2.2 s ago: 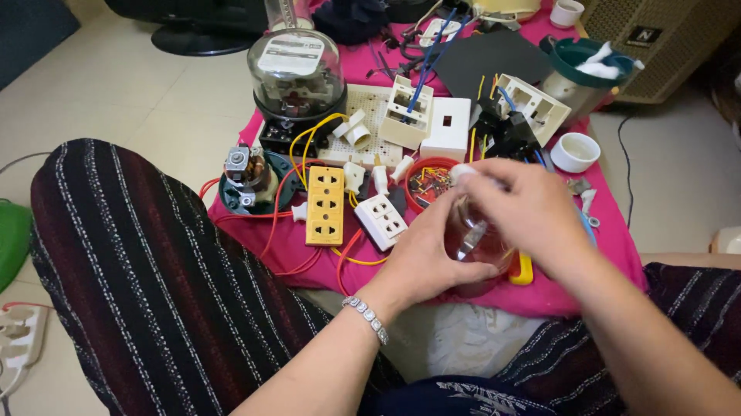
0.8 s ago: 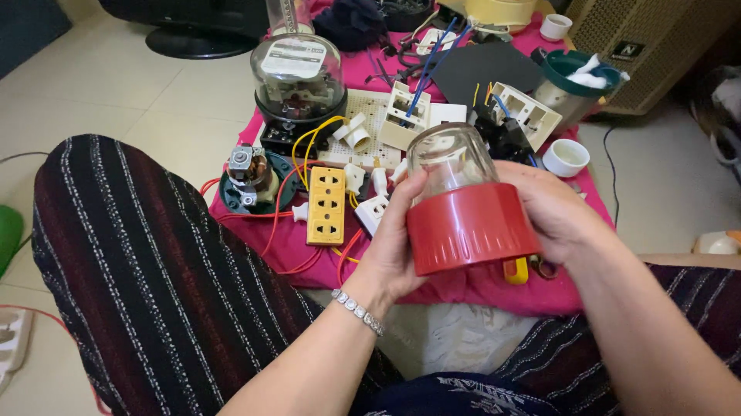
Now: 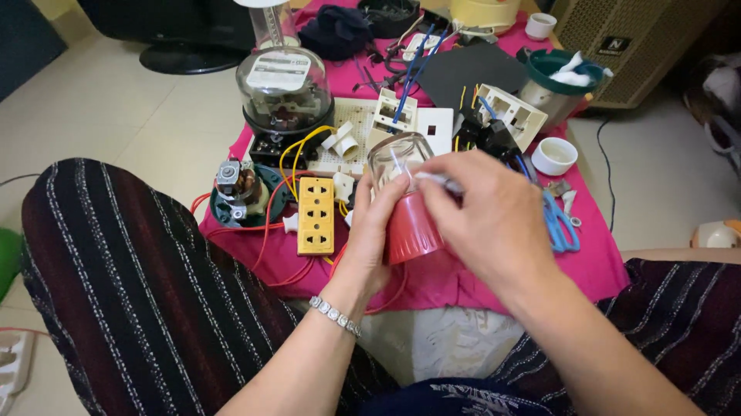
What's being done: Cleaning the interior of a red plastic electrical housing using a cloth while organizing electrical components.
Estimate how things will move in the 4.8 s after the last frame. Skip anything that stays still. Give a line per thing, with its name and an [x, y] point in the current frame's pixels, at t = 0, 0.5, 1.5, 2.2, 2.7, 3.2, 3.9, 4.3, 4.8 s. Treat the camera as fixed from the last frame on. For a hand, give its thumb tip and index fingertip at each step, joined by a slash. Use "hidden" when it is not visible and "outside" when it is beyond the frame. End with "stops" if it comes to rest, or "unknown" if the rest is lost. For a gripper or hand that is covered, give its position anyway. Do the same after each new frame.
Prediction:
clear grinder jar with red base: [410, 210] [424, 197] [411, 120] [399, 87] [384, 89] [385, 99] [389, 86] [389, 78] [395, 74]
small white cleaning cloth: [435, 179] [456, 163] [454, 75] [440, 39] [436, 45] [447, 65] [443, 84] [421, 97] [414, 76]
left hand: [409, 172]/[387, 161] [380, 164]/[396, 156] [363, 92]/[400, 106] [361, 55]/[389, 70] [341, 64]/[381, 68] [338, 74]/[377, 82] [342, 58]/[382, 69] [344, 49]/[380, 57] [352, 46]/[387, 56]
right hand: [427, 186]/[423, 173] [457, 160]/[449, 152] [459, 78]/[448, 78] [444, 40]/[434, 35] [434, 68]/[434, 37] [442, 73]/[444, 50] [438, 89]/[434, 73] [438, 87]/[425, 95] [421, 107]/[427, 102]

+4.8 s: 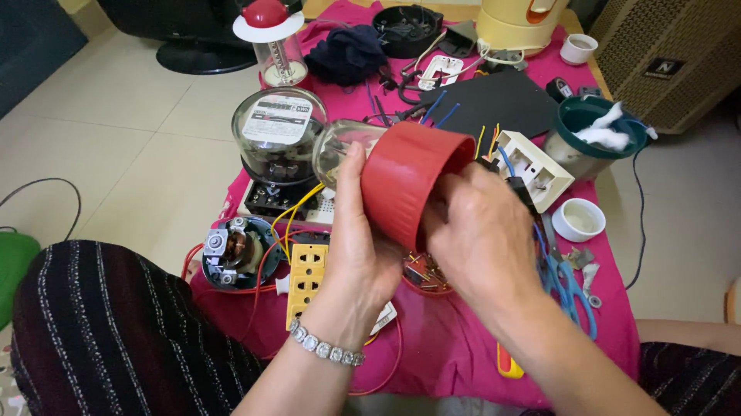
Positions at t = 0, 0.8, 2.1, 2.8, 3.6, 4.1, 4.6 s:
clear grinder jar with red base: [399, 177] [391, 175] [404, 195] [397, 179] [405, 153] [397, 162] [404, 168]
small white cleaning cloth: [422, 175] [405, 143] [439, 176] [417, 169] [377, 169] [398, 197] [435, 139]
left hand: [348, 152]/[392, 148] [356, 154]/[408, 149] [354, 159]/[402, 183] [375, 157]/[417, 163] [367, 152]/[403, 156] [350, 139]/[395, 140] [363, 144]/[411, 141]
right hand: [429, 206]/[436, 196] [417, 156]/[414, 139] [441, 180]/[440, 181] [407, 174]/[410, 166] [392, 185]/[385, 178] [414, 200]/[409, 195] [441, 139]/[441, 139]

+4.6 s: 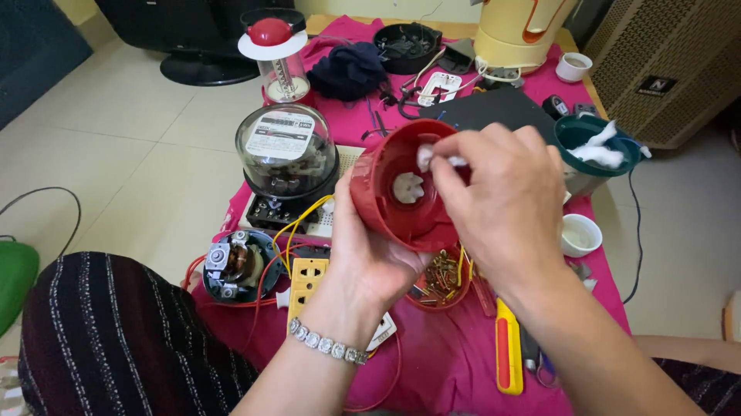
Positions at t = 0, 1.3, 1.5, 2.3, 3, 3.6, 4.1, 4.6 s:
clear grinder jar with red base: [403, 185] [391, 187] [392, 179] [386, 210] [411, 261] [426, 298] [421, 283] [395, 260]
small white cleaning cloth: [433, 158] [404, 184] [399, 189] [407, 212] [421, 287] [437, 373] [446, 345] [450, 314]
left hand: [363, 162]/[410, 158] [360, 158]/[404, 161] [356, 156]/[391, 164] [339, 163]/[382, 188] [363, 233]/[417, 247] [368, 254]/[425, 282] [357, 261]/[412, 244] [329, 239]/[384, 221]
right hand: [439, 159]/[439, 158] [407, 189]/[402, 175] [406, 209]/[398, 197] [419, 226]/[428, 228] [423, 277]/[410, 261] [448, 373]/[432, 361] [439, 360]/[445, 334] [466, 330]/[465, 309]

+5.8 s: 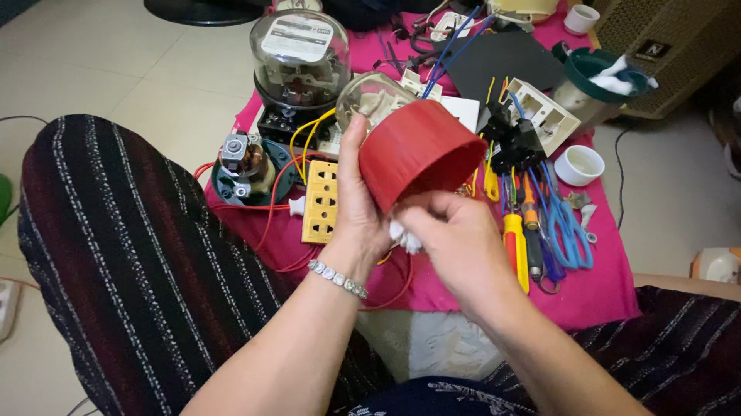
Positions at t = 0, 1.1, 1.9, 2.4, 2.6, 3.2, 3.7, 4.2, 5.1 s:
small white cleaning cloth: [404, 235] [383, 209] [434, 189] [468, 143] [458, 171] [431, 187] [463, 147] [457, 155] [457, 128]
left hand: [353, 111]/[394, 127] [333, 143]/[367, 132] [334, 134]/[383, 122] [354, 125]/[398, 118] [347, 112]/[389, 123] [341, 110]/[389, 123] [346, 109]/[400, 127] [345, 109]/[396, 130] [354, 111]/[412, 142]
right hand: [398, 221]/[387, 220] [378, 208]/[374, 197] [426, 183]/[428, 182] [462, 152]/[461, 131] [443, 177]/[448, 159] [426, 188]/[426, 185] [450, 158]/[463, 133] [457, 158]/[461, 148] [447, 134]/[452, 124]

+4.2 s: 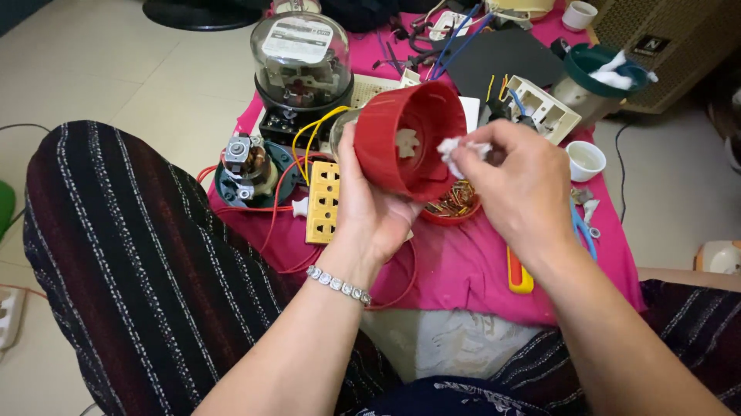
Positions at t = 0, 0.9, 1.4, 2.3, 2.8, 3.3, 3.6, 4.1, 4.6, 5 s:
clear grinder jar with red base: [405, 139] [412, 146] [423, 142] [438, 148] [435, 152] [444, 155] [444, 156] [424, 151] [416, 155] [423, 155]
small white cleaning cloth: [460, 154] [459, 127] [478, 117] [495, 94] [499, 119] [507, 109] [511, 105] [526, 109] [468, 120] [483, 115]
left hand: [346, 110]/[397, 130] [356, 112]/[413, 142] [361, 128]/[417, 125] [378, 133]/[435, 140] [386, 132]/[433, 145] [393, 130]/[449, 149] [389, 130]/[447, 146] [386, 126]/[423, 130] [380, 127]/[412, 131] [368, 131]/[421, 133]
right hand: [459, 157]/[463, 147] [449, 134]/[454, 123] [475, 119]/[493, 96] [480, 88]/[485, 70] [485, 118]/[482, 99] [479, 106]/[491, 87] [487, 101]/[492, 82] [508, 108]/[501, 96] [485, 137]/[476, 105] [499, 126]/[496, 86]

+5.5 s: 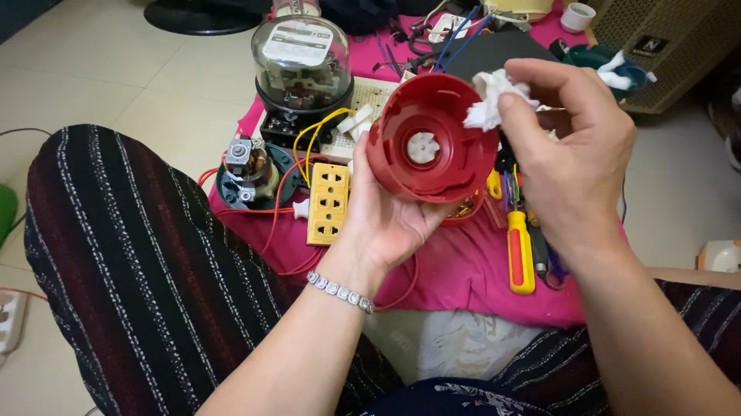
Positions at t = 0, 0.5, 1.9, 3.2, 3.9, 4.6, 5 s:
clear grinder jar with red base: [428, 141] [418, 140] [416, 145] [412, 134] [411, 142] [412, 139] [418, 138]
small white cleaning cloth: [494, 99] [433, 117] [423, 135] [399, 145] [416, 122] [414, 127] [431, 119]
left hand: [367, 129]/[433, 133] [384, 134]/[442, 143] [386, 140]/[442, 149] [383, 138]/[439, 152] [374, 137]/[433, 143] [372, 135]/[439, 143] [370, 139]/[427, 136]
right hand: [510, 104]/[512, 75] [436, 132]/[426, 109] [428, 127]/[424, 115] [400, 151]/[393, 141] [419, 133]/[417, 112] [428, 128]/[417, 106] [441, 122]/[449, 117]

